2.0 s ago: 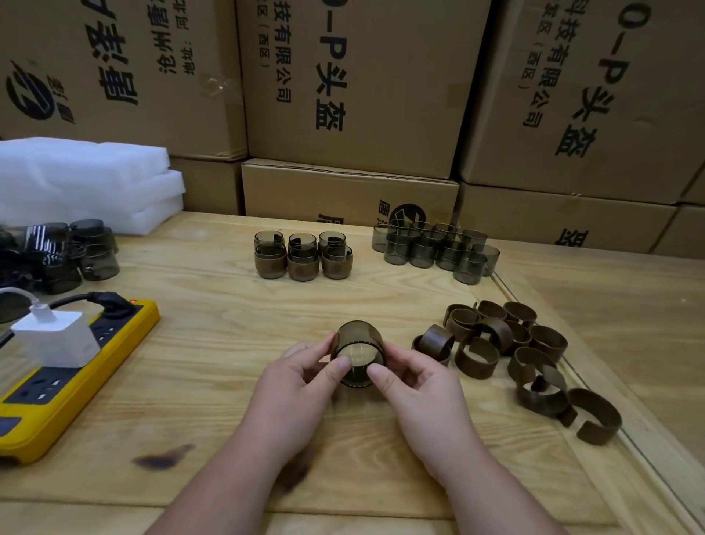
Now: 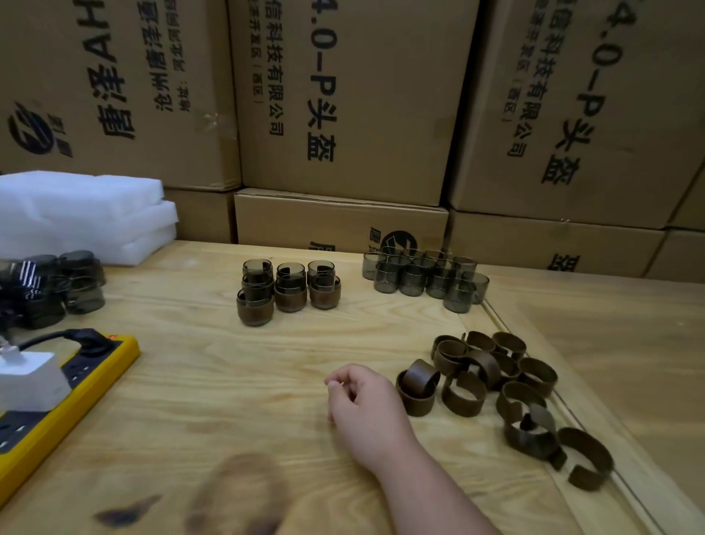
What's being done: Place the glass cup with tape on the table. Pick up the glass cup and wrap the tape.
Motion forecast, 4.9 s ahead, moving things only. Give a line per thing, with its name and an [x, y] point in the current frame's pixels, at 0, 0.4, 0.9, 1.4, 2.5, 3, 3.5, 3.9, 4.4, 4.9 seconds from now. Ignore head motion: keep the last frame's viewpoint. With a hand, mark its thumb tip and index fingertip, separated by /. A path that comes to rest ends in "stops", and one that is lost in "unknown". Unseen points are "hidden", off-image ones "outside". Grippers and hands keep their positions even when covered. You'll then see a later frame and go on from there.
smoked glass cup: [458, 296] [458, 296] [458, 296] [458, 296] [458, 296] [458, 296] [446, 303] [352, 295] [304, 317] [318, 324]

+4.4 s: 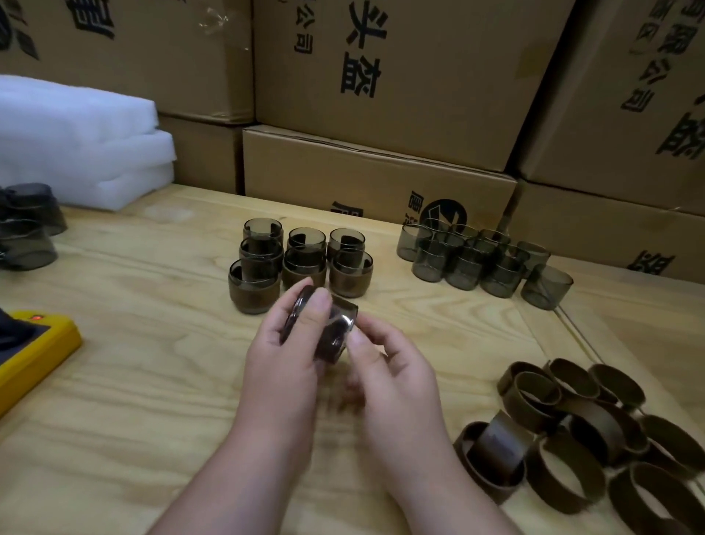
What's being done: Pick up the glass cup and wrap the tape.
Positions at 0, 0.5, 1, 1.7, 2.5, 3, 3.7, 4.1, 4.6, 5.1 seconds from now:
smoked glass cup: [323, 323] [343, 335] [345, 339] [355, 336] [371, 312] [367, 322] [382, 351] [354, 320] [366, 324] [372, 329]
left hand: [330, 295]/[320, 284] [312, 295]/[346, 298] [315, 291]/[336, 287] [317, 301]/[342, 291] [388, 337]/[388, 317] [384, 359]/[361, 291] [380, 393]/[393, 317] [385, 346]/[357, 300] [391, 359]/[370, 304] [403, 369]/[371, 301]
right hand: [344, 333]/[344, 316] [330, 343]/[361, 319] [336, 332]/[355, 326] [343, 334]/[372, 316] [408, 322]/[386, 320] [349, 337]/[372, 304] [422, 311]/[399, 332] [389, 327]/[372, 318] [363, 329]/[355, 309] [408, 318]/[369, 311]

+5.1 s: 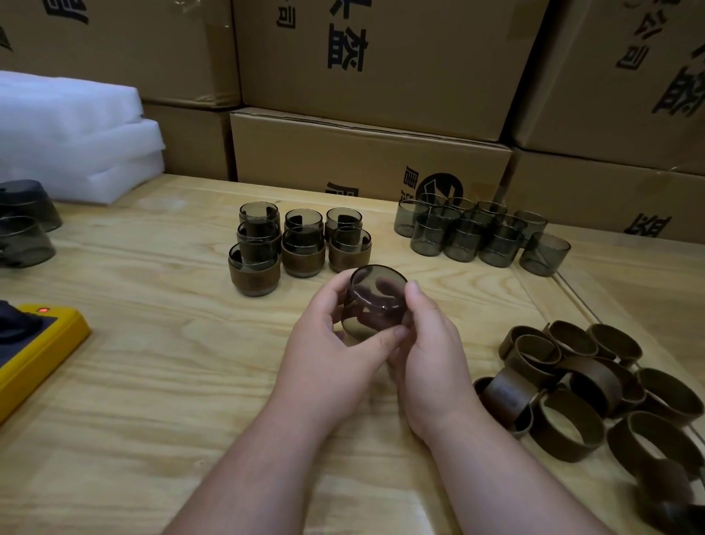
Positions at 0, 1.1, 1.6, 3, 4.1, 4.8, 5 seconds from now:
smoked glass cup: [374, 301] [392, 318] [396, 322] [367, 300] [383, 323] [363, 295] [361, 294]
left hand: [406, 336]/[372, 274] [406, 347]/[401, 274] [410, 357]/[404, 284] [397, 327]/[365, 265] [387, 356]/[407, 284] [393, 325]/[360, 269] [385, 327]/[361, 272]
right hand: [409, 288]/[370, 284] [389, 293]/[388, 284] [437, 294]/[398, 290] [390, 297]/[373, 287] [401, 276]/[398, 302] [393, 294]/[384, 277] [368, 308]/[373, 275]

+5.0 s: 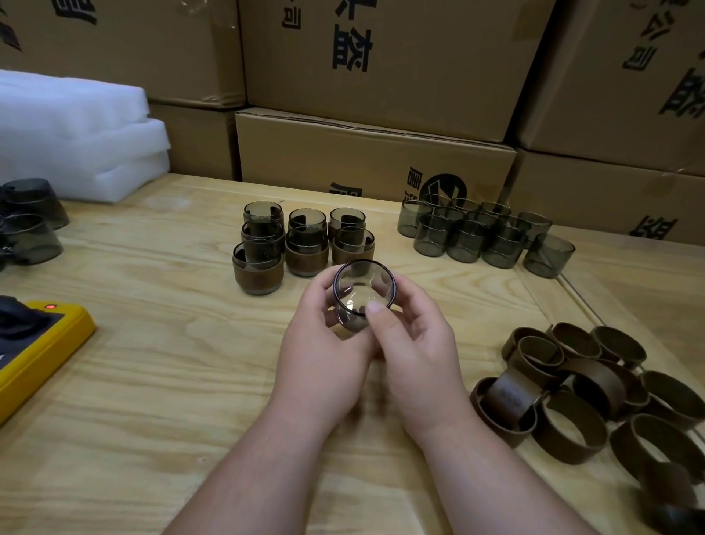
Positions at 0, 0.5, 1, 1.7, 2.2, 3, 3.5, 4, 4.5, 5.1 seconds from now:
smoked glass cup: [363, 293] [379, 304] [387, 319] [405, 329] [392, 324] [351, 297] [350, 286] [364, 297] [364, 312] [374, 314]
left hand: [387, 327]/[364, 272] [402, 341]/[378, 275] [377, 355]/[407, 281] [392, 357]/[428, 294] [389, 366]/[407, 282] [378, 315]/[342, 257] [333, 272]/[359, 273] [324, 279]/[341, 259] [346, 280]/[343, 246] [323, 279]/[342, 258]
right hand: [371, 308]/[376, 275] [411, 291]/[394, 292] [390, 281]/[402, 289] [390, 295]/[412, 304] [460, 293]/[426, 304] [406, 298]/[385, 284] [346, 314]/[375, 270] [368, 310]/[392, 268] [367, 317]/[378, 273] [394, 304]/[388, 280]

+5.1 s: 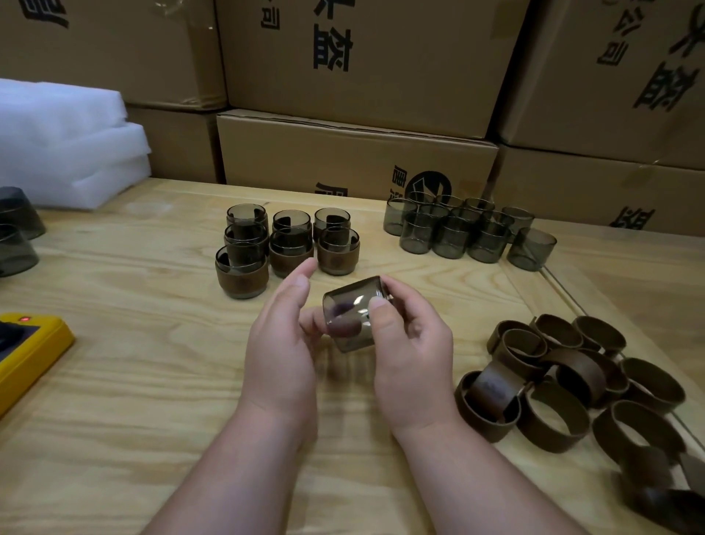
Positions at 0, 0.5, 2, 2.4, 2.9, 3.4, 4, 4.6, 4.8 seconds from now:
smoked glass cup: [356, 313] [373, 305] [383, 332] [402, 355] [404, 341] [411, 351] stops
brown open-ended band: [495, 389] [495, 389] [495, 389] [495, 389] [495, 389] [454, 348] [427, 322] [377, 286] [362, 293]
brown open-ended band: [487, 414] [487, 414] [487, 414] [487, 414] [487, 414] [452, 390] [478, 374] stops
left hand: [304, 280]/[323, 259] [312, 279]/[334, 267] [391, 365]/[406, 333] [421, 384]/[419, 318] [405, 360]/[428, 324] [481, 426]/[452, 324] [453, 380]/[427, 292] [366, 298]/[362, 284] [371, 299]/[338, 270]
right hand: [375, 303]/[370, 279] [385, 292]/[380, 280] [387, 294]/[376, 270] [464, 201]/[461, 204] [485, 386]/[450, 337] [418, 362]/[419, 331] [411, 293]/[411, 290] [397, 253]/[401, 252] [412, 288]/[422, 314]

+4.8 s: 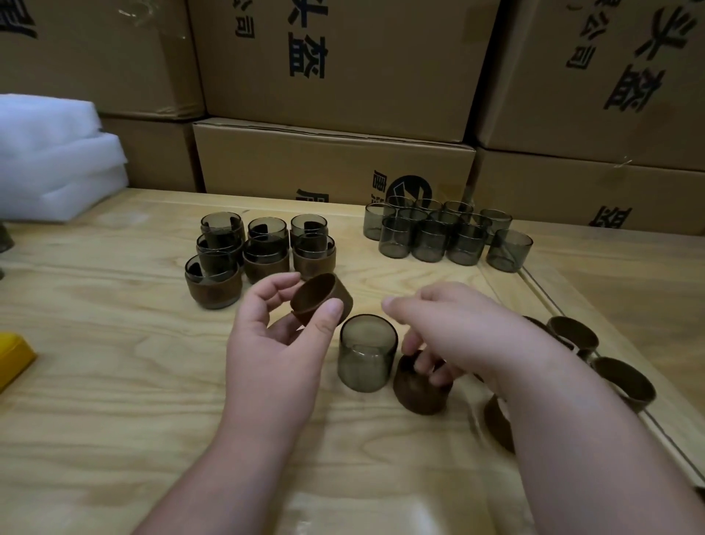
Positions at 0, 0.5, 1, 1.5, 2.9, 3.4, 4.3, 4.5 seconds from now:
smoked glass cup: [367, 353] [367, 353] [367, 353] [367, 353] [367, 353] [367, 353] [330, 307] [331, 309]
brown open-ended band: [322, 300] [319, 308] [336, 303] [367, 306] [360, 309] [365, 316] [331, 293] [332, 312]
left hand: [336, 306]/[303, 277] [371, 321]/[309, 268] [346, 334]/[323, 266] [364, 331]/[359, 280] [361, 344]/[348, 333] [360, 335]/[358, 343] [307, 296]/[311, 282] [308, 305]/[306, 283]
right hand: [382, 294]/[393, 319] [336, 298]/[334, 298] [316, 313]/[330, 260] [357, 325]/[363, 250] [372, 338]/[361, 280] [380, 335]/[367, 288] [347, 267]/[339, 268] [357, 283]/[332, 289]

